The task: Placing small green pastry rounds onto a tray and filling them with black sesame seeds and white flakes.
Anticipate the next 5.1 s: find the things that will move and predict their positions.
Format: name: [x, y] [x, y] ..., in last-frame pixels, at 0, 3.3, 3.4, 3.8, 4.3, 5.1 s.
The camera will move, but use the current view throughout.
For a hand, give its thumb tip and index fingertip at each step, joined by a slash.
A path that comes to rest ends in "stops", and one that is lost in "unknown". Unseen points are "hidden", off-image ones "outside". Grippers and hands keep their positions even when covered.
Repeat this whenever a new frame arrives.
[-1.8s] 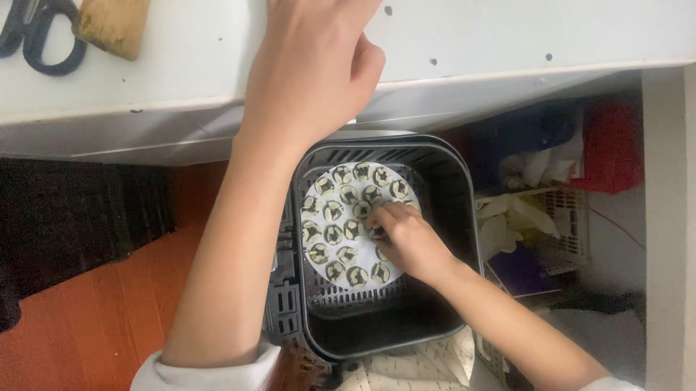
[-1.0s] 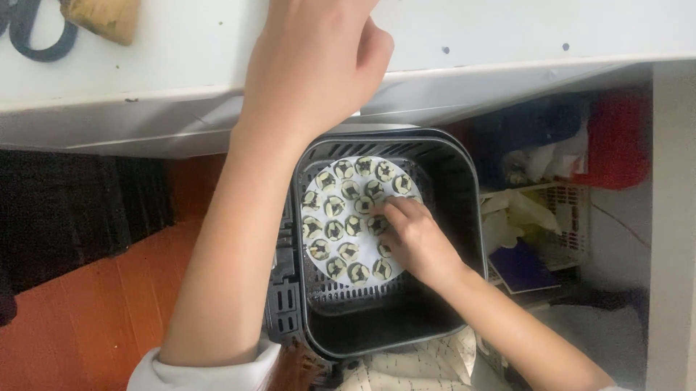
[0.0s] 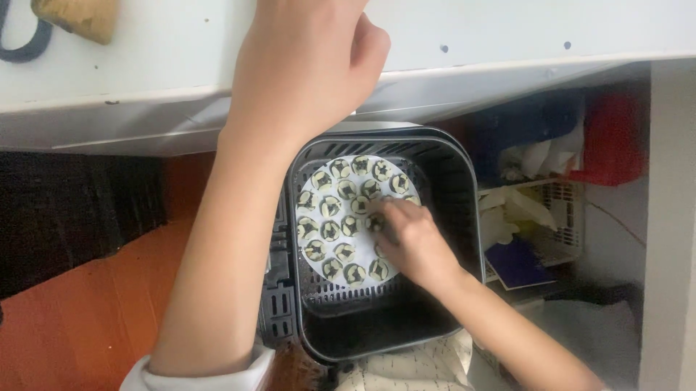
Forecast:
green pastry round topped with seeds and flakes: [375, 222] [399, 234] [399, 233] [394, 210] stops
right hand: [379, 237]/[374, 208] [401, 248]/[405, 221] [401, 246]/[404, 220] [436, 248]/[442, 219] [645, 17]/outside outside

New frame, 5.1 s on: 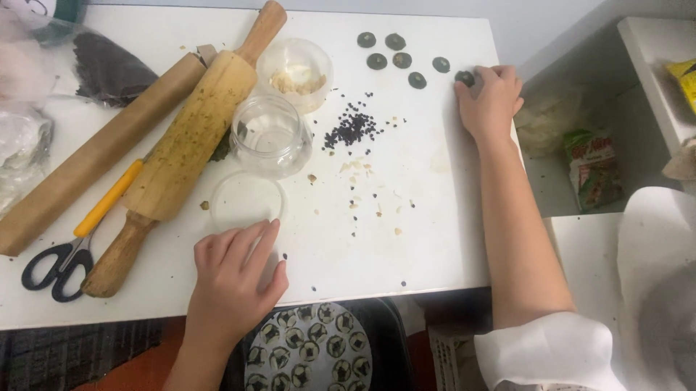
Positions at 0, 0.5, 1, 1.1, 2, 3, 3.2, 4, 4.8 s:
dark green pastry round: [464, 78] [468, 79] [475, 83] [470, 80] [330, 235] [330, 235] [323, 236] [324, 235] [329, 241]
left hand: [280, 266]/[272, 224] [280, 267]/[274, 225] [281, 267]/[275, 228] [280, 267]/[274, 227] [272, 270]/[271, 231] [273, 275]/[270, 233] [274, 275]/[271, 233] [273, 274]/[275, 235] [298, 287]/[302, 254]
right hand: [458, 90]/[477, 73] [462, 86]/[479, 73] [464, 86]/[481, 78] [461, 88]/[476, 80] [320, 249]/[323, 237] [325, 246]/[325, 235] [320, 257]/[313, 240] [320, 252]/[313, 225] [327, 254]/[318, 230]

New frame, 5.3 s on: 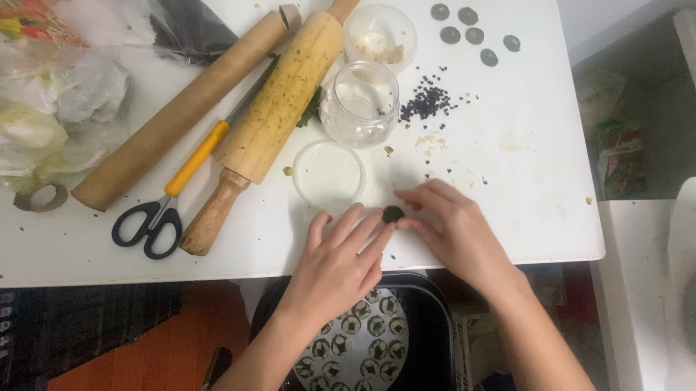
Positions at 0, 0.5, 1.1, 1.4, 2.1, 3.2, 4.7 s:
left hand: [377, 257]/[383, 225] [376, 248]/[365, 212] [377, 250]/[369, 211] [377, 247]/[369, 209] [379, 246]/[376, 206] [420, 110]/[424, 108] [425, 99]/[434, 94]
right hand: [403, 223]/[398, 194] [326, 110]/[373, 142] [399, 143]/[377, 146] [401, 244]/[398, 216] [398, 269]/[398, 231] [547, 206]/[514, 179] [544, 203]/[506, 184]

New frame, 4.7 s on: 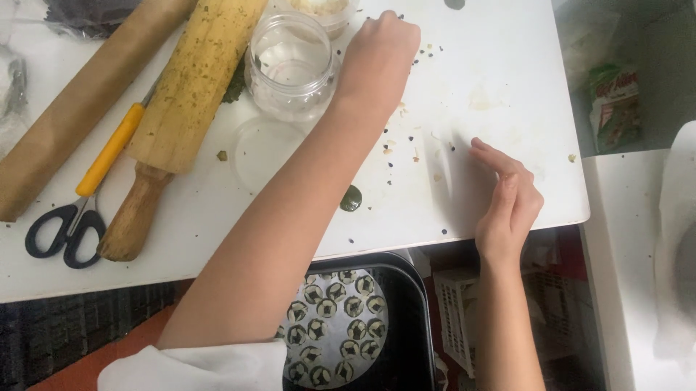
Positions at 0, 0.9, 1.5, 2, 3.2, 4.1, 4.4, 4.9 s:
left hand: [384, 58]/[393, 51] [346, 200]/[355, 194] [336, 204]/[349, 199] [336, 206]/[351, 199] [339, 201]/[351, 195] [375, 95]/[377, 102] [309, 192]/[329, 170] [332, 223]/[333, 198]
right hand: [513, 171]/[476, 150] [508, 172]/[471, 158] [509, 171]/[470, 157] [510, 176]/[470, 157] [508, 177]/[470, 156] [497, 176]/[471, 162] [406, 219]/[399, 194] [366, 232]/[363, 201]

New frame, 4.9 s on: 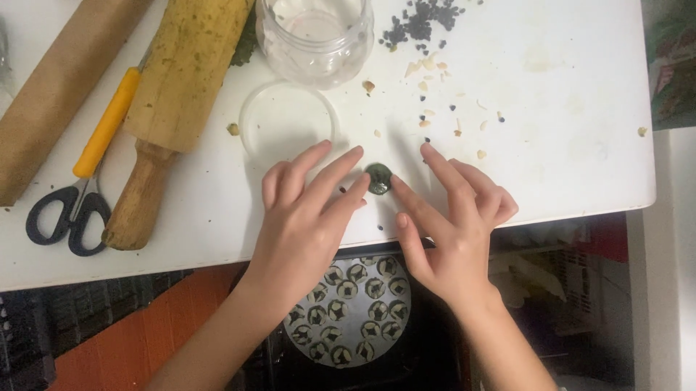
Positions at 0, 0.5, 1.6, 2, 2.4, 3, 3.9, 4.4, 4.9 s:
small white flake: hidden hidden hidden hidden [431, 68] [423, 67] [379, 161] stops
left hand: [362, 207]/[363, 179] [366, 208]/[367, 178] [353, 196]/[344, 163] [351, 195]/[340, 160] [347, 197]/[338, 162] [347, 195]/[338, 162] [356, 204]/[356, 182] stops
right hand: [399, 218]/[396, 182] [401, 215]/[394, 185] [431, 78]/[432, 68] [438, 70]/[437, 69] [445, 72]/[445, 73] [438, 74]/[438, 72] [386, 162]/[385, 154] [383, 164]/[382, 160] [387, 170]/[386, 158]

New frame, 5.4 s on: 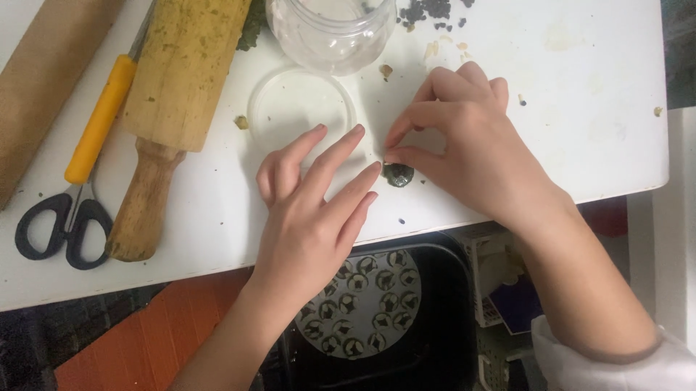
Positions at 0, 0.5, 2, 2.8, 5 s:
right hand: [394, 162]/[393, 149] [385, 166]/[388, 150] [468, 77]/[466, 74] [448, 137]/[449, 133] unknown

